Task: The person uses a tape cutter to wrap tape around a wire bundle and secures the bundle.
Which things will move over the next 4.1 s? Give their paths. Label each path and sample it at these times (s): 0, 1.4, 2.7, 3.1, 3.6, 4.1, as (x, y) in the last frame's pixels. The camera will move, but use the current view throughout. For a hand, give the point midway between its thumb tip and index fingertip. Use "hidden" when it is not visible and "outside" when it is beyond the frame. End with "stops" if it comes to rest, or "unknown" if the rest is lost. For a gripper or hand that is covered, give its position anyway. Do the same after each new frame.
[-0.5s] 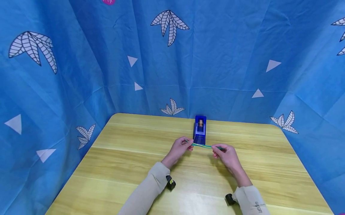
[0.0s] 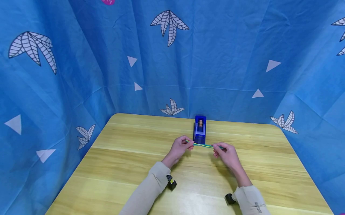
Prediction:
left hand: (194, 142) (195, 141) (196, 140) (197, 140) (199, 138) (202, 139)

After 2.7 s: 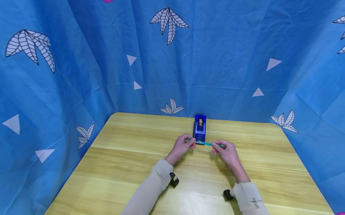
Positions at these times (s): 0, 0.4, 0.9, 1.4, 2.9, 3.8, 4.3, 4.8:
right hand: (213, 143) (213, 142) (212, 143) (212, 143) (202, 140) stops

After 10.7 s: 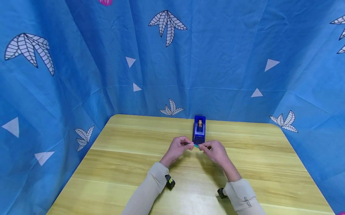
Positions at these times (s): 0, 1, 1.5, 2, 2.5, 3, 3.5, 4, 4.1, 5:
left hand: (195, 144) (195, 145) (195, 145) (194, 144) (193, 144) (191, 143) (188, 142) stops

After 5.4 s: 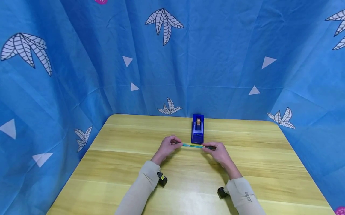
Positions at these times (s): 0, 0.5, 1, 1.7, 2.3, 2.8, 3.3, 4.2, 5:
left hand: (183, 143) (183, 145) (182, 146) (182, 146) (182, 146) (181, 145) (181, 145) (171, 143) (143, 116)
right hand: (203, 146) (203, 147) (203, 148) (203, 149) (203, 149) (203, 149) (204, 149) (215, 148) (243, 132)

